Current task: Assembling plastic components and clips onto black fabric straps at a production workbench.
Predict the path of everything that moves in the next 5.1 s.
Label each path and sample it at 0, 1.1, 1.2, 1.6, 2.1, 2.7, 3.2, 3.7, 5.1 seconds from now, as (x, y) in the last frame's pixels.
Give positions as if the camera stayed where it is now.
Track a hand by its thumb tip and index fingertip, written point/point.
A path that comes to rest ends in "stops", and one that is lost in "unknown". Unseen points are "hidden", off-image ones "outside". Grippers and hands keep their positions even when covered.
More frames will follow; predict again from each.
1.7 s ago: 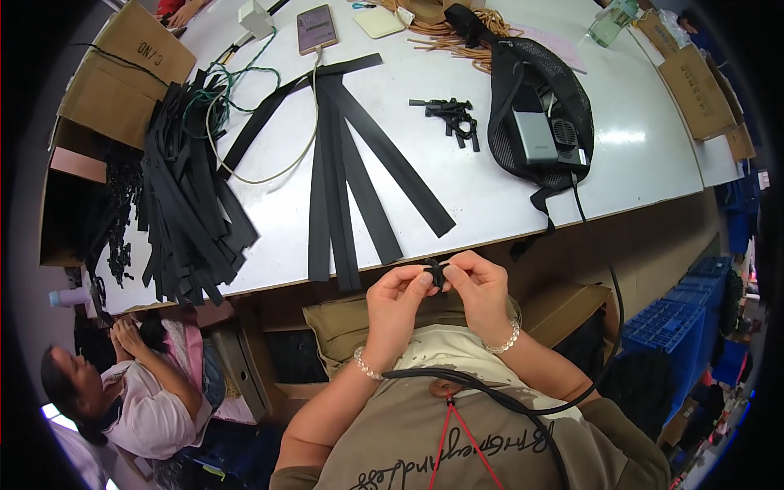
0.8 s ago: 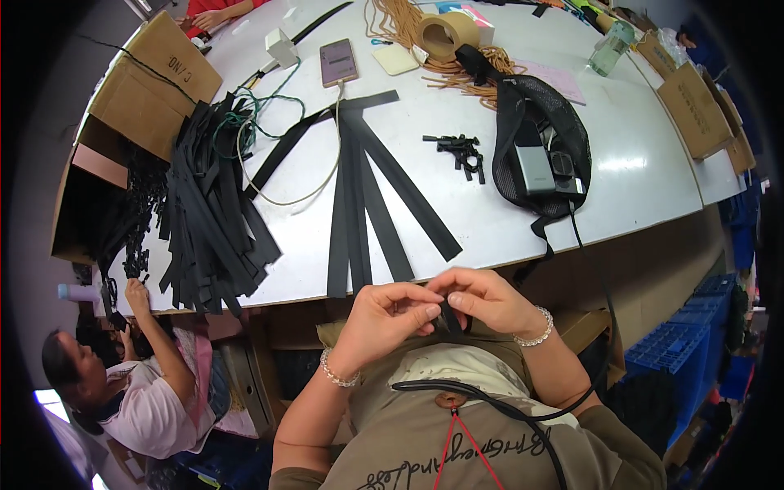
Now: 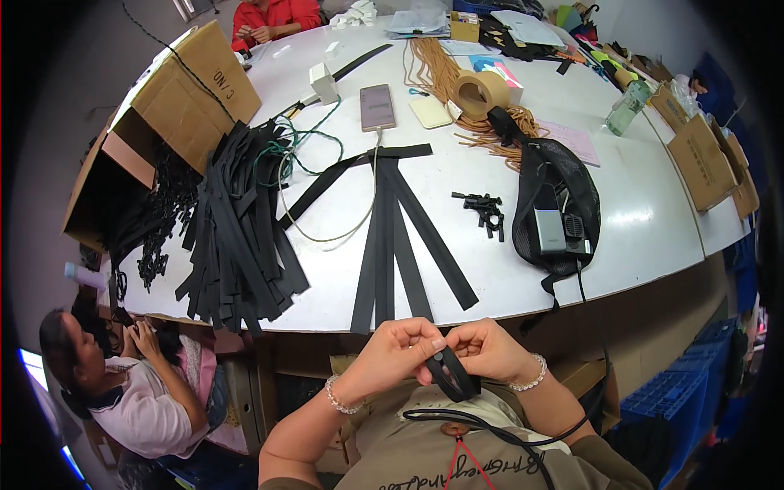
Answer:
black zipper strap: (453, 376) (441, 375) (440, 380) (442, 399) (440, 395) (437, 379) (442, 375) (413, 380) (446, 332)
left hand: (443, 342)/(443, 354) (424, 330)/(427, 345) (424, 334)/(427, 348) (438, 364)/(439, 374) (435, 355)/(433, 367) (431, 357)/(439, 345) (425, 335)/(434, 345) (373, 311)/(388, 323) (430, 262)/(443, 255)
right hand: (447, 361)/(440, 358) (433, 362)/(430, 360) (435, 364)/(430, 361) (449, 388)/(447, 387) (445, 382)/(442, 378) (442, 378)/(437, 373) (443, 366)/(439, 362) (425, 382)/(421, 377) (474, 372)/(487, 366)

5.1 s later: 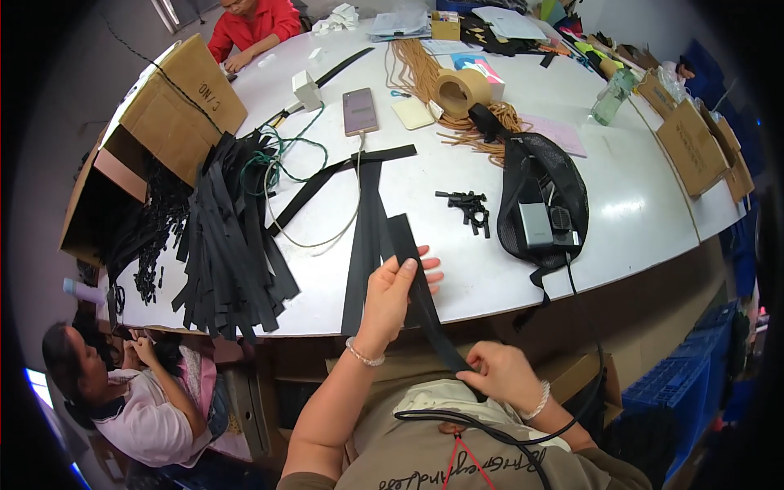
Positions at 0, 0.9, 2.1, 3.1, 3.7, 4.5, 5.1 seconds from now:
black zipper strap: hidden (454, 347) (473, 340) (466, 358) (469, 368) (469, 374) (467, 375)
black zipper slider: hidden hidden hidden (446, 305) (449, 321) (453, 326) (454, 327)
left hand: (415, 262)/(428, 254) (446, 321)/(450, 313) (471, 191)/(471, 183) (438, 303)/(451, 292) (440, 319)/(453, 311) (446, 329)/(454, 317) (448, 328)/(455, 316)
right hand: (467, 369)/(478, 362) (461, 328)/(459, 330) (481, 313)/(488, 302) (461, 325)/(462, 328) (458, 336)/(461, 343) (464, 335)/(468, 344) (464, 332)/(472, 346)

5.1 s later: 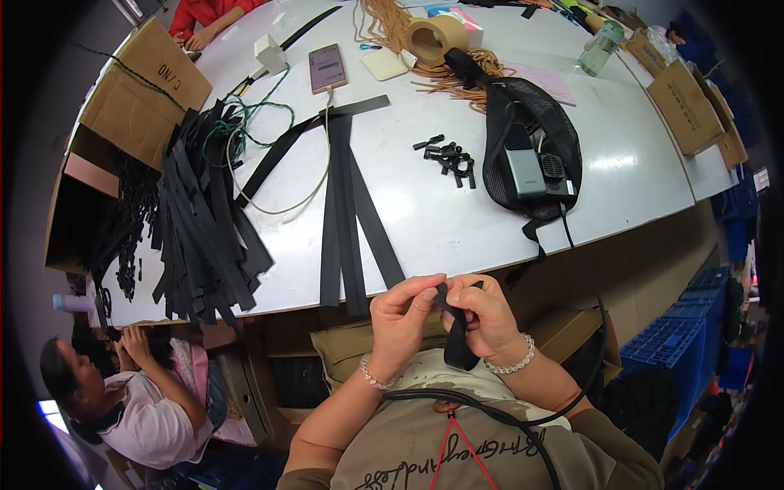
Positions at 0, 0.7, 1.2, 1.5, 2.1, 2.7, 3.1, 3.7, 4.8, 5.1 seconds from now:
black zipper strap: (458, 345) (436, 314) (433, 326) (432, 329) (435, 330) (437, 330) (433, 329) (424, 324) (432, 318) (434, 317)
black zipper slider: (441, 289) (430, 275) (413, 275) (422, 285) (430, 295) (431, 300) (425, 302) (429, 291) (427, 303) (428, 305)
left hand: (434, 291)/(441, 276) (426, 285)/(432, 262) (407, 281)/(414, 262) (414, 289)/(426, 274) (419, 295)/(433, 285) (420, 302)/(435, 290) (419, 307)/(426, 292) (421, 299)/(423, 297) (423, 315)/(423, 309) (426, 322)/(424, 315)
right hand: (453, 294)/(463, 309) (442, 292)/(445, 297) (447, 293)/(439, 288) (444, 295)/(451, 307) (441, 305)/(449, 315) (441, 306)/(448, 315) (439, 307)/(443, 313) (437, 297)/(436, 298) (445, 310)/(441, 304) (447, 317)/(445, 308)

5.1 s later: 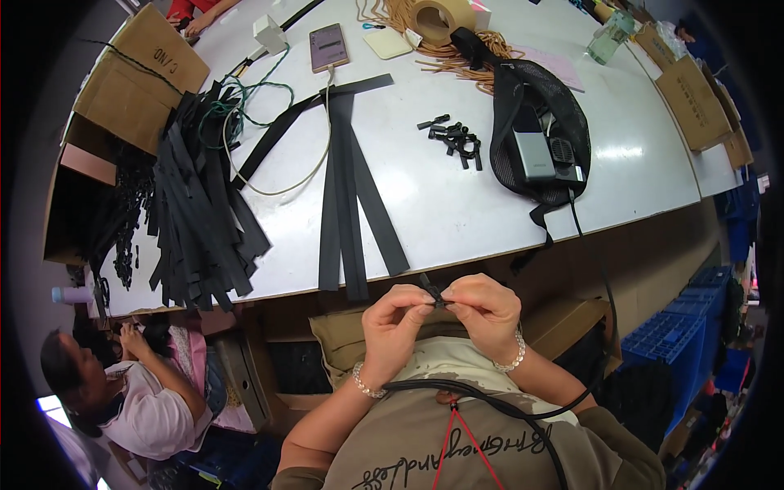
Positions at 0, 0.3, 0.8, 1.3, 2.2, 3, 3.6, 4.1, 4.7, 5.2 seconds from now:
black zipper strap: (439, 304) (440, 312) (443, 313) (433, 332) (420, 375) (420, 314) (196, 247) hidden hidden hidden
black zipper strap: (349, 206) (349, 206) (349, 206) (349, 206) (349, 206) (349, 206) (349, 206) (349, 206) (342, 199) (445, 272)
left hand: (430, 308)/(427, 301) (431, 309)/(431, 296) (429, 305)/(435, 294) (421, 299)/(422, 311) (388, 283)/(388, 302) (392, 259)/(399, 250) (143, 165)/(154, 154) (334, 190)/(323, 187) (348, 213)/(336, 218) (422, 309)/(407, 293)
right hand: (452, 304)/(450, 295) (454, 301)/(451, 286) (445, 301)/(424, 294) (433, 315)/(428, 324) (450, 380)/(443, 378) (427, 310)/(416, 305) (382, 314)/(364, 290) (432, 267)/(424, 256) (396, 230)/(389, 220) (445, 177)/(414, 183)

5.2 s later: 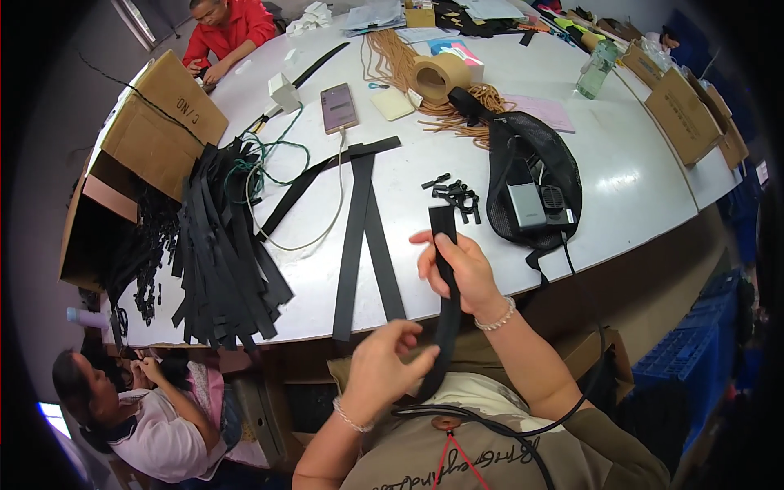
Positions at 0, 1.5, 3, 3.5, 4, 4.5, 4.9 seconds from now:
black zipper strap: (448, 316) (471, 341) (482, 322) (473, 317) (482, 333) (489, 332) (468, 347)
black zipper slider: (436, 180) (436, 180) (436, 180) (436, 180) (441, 175) (429, 219) (437, 294)
left hand: (430, 349)/(416, 335) (456, 367)/(461, 337) (463, 300)/(467, 301) (449, 282)/(450, 283) (445, 178)/(441, 172) (428, 210)/(428, 192) (433, 301)/(432, 283)
right hand: (447, 233)/(421, 240) (488, 338)/(485, 325) (475, 304)/(480, 312) (491, 272)/(479, 287) (476, 289)/(484, 282) (487, 294)/(484, 279) (464, 303)/(458, 302)

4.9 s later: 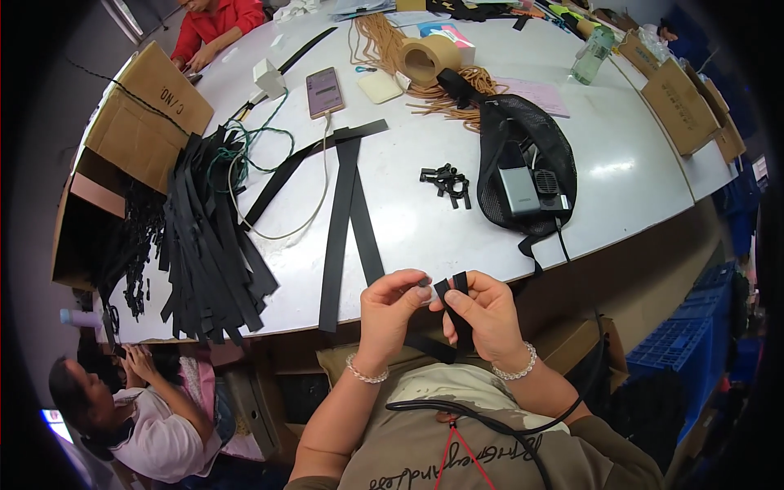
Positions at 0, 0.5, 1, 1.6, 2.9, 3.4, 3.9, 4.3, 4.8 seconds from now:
black zipper strap: (457, 343) (465, 344) (464, 355) (463, 355) (455, 356) (453, 341) (448, 341) (443, 348) (442, 348)
black zipper slider: (425, 283) (431, 291) (437, 300) (442, 303) (442, 305) (435, 297) (430, 300) (434, 314) (436, 318)
left hand: (422, 290)/(420, 271) (440, 303)/(446, 291) (432, 306)/(435, 287) (437, 311)/(441, 295) (438, 318)/(442, 305) (431, 306)/(437, 289) (429, 310)/(434, 292) (428, 312)/(438, 302) (431, 317)/(442, 309)
right hand: (454, 293)/(447, 291) (454, 292)/(451, 291) (460, 314)/(461, 320) (456, 312)/(455, 324) (456, 315)/(450, 322) (452, 308)/(453, 303) (457, 307)/(456, 311) (451, 318)/(458, 324) (453, 318)/(460, 324)

